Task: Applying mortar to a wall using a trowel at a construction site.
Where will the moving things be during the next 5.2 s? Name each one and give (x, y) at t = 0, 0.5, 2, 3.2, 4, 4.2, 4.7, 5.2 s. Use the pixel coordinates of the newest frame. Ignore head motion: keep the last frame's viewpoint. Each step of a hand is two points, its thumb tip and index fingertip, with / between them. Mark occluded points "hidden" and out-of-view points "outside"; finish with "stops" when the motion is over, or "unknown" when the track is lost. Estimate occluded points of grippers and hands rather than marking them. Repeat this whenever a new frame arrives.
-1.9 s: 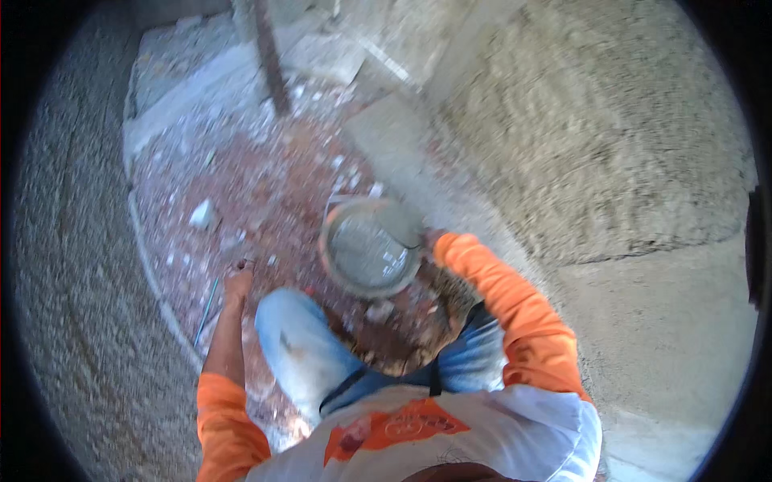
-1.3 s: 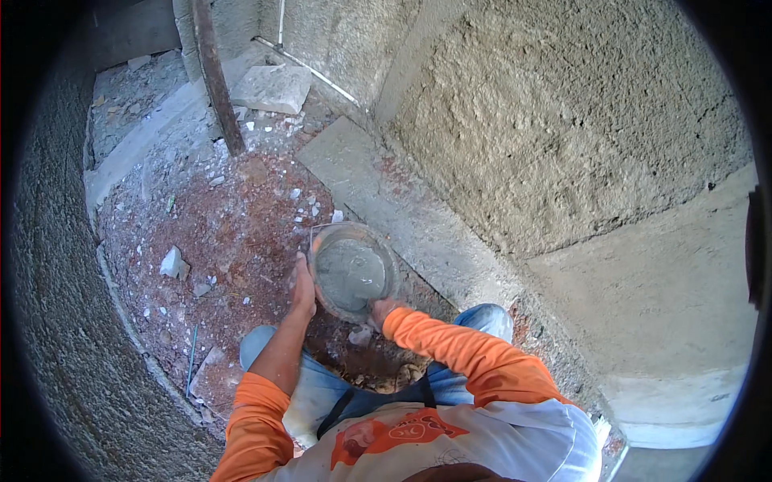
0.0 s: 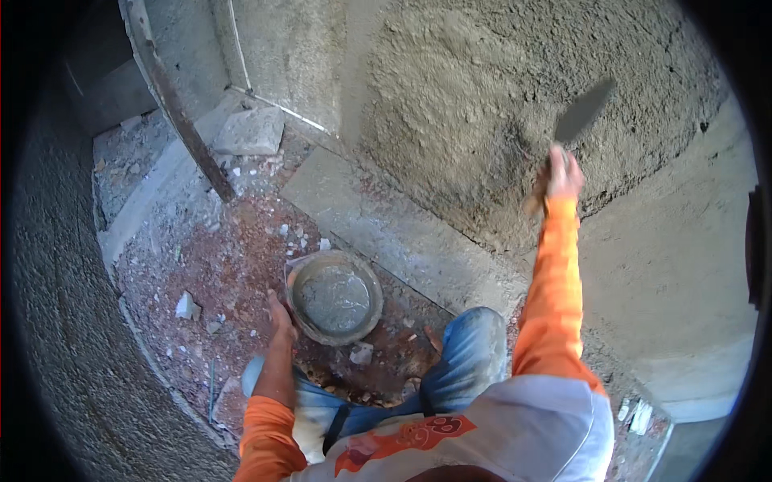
steel trowel with wooden handle: (580, 114) (364, 303) (386, 269) (365, 275) (432, 269) (435, 371) (579, 377) (619, 425)
cement-coated mortar bucket: (334, 296) (349, 297) (344, 297) (334, 310) (378, 322) (396, 348) (580, 382) (618, 441)
left hand: (270, 292)/(295, 293) (314, 288)/(316, 300) (290, 284)/(305, 281) (306, 316)/(310, 318) (330, 366)/(327, 376) (329, 410)/(324, 417) outside outside
right hand: (540, 148)/(537, 149) (393, 312)/(390, 303) (426, 287)/(425, 274) (416, 296)/(423, 289) (487, 306)/(481, 297) (492, 404)/(487, 393) (648, 356)/(638, 340) (665, 376)/(652, 375)

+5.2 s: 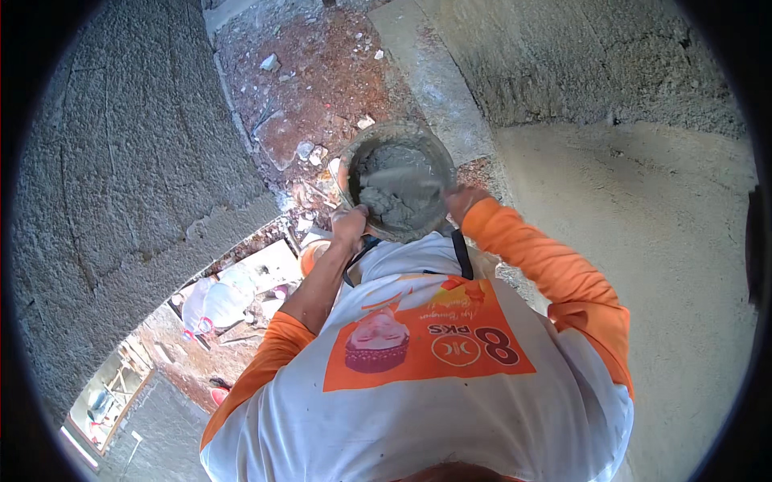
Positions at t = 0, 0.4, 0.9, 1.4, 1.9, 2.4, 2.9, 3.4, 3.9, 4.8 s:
steel trowel with wooden handle: (409, 184) (405, 196) (428, 205) (385, 197) (396, 181) (417, 191) (418, 155) (415, 187) (407, 223) (418, 221)
cement-coated mortar bucket: (397, 181) (399, 182) (408, 198) (391, 194) (399, 190) (404, 192) (383, 176) (369, 167) (368, 178) (368, 178)
small clear plastic cup: hidden hidden hidden hidden hidden hidden (330, 257) (330, 257) (330, 257) (313, 258)
left hand: (364, 206)/(367, 218) (370, 209)/(373, 219) (375, 226)/(375, 227) (362, 227)/(368, 232) (368, 224)/(371, 235) (373, 224)/(377, 232) (379, 201)/(381, 202) (374, 186)/(374, 187) (330, 241)/(331, 239) (318, 264)/(315, 262)
right hand: (452, 197)/(453, 195) (445, 201)/(444, 197) (464, 212)/(466, 206) (398, 219)/(400, 233) (434, 210)/(434, 204) (449, 231)/(456, 228) (444, 189)/(452, 174) (426, 207)/(434, 208) (413, 243)/(418, 245) (419, 245)/(422, 248)

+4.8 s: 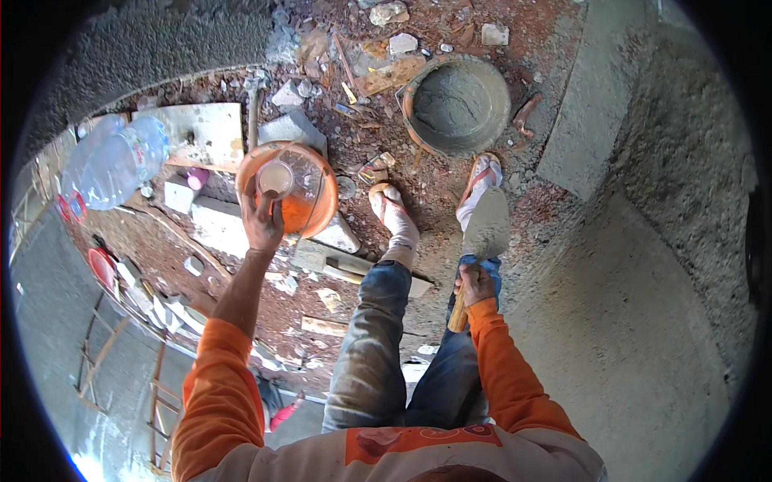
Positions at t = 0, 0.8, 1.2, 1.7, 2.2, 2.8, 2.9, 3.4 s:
steel trowel with wooden handle: (485, 229) (504, 198) (480, 85) (455, 113) (464, 84) (442, 113) (441, 107) (461, 98)
small clear plastic cup: (275, 178) (369, 124) (275, 196) hidden hidden hidden hidden hidden
left hand: (277, 196)/(276, 191) (358, 149)/(356, 143) (275, 205)/(256, 192) (408, 94)/(390, 97) (408, 97)/(397, 96) (404, 100)/(408, 102) stops
right hand: (464, 265)/(463, 270) (487, 234)/(487, 234) (494, 104)/(503, 91) (468, 139)/(471, 132) (496, 106)/(487, 80) (454, 143)/(448, 142) (455, 135)/(443, 134) (507, 109)/(494, 89)

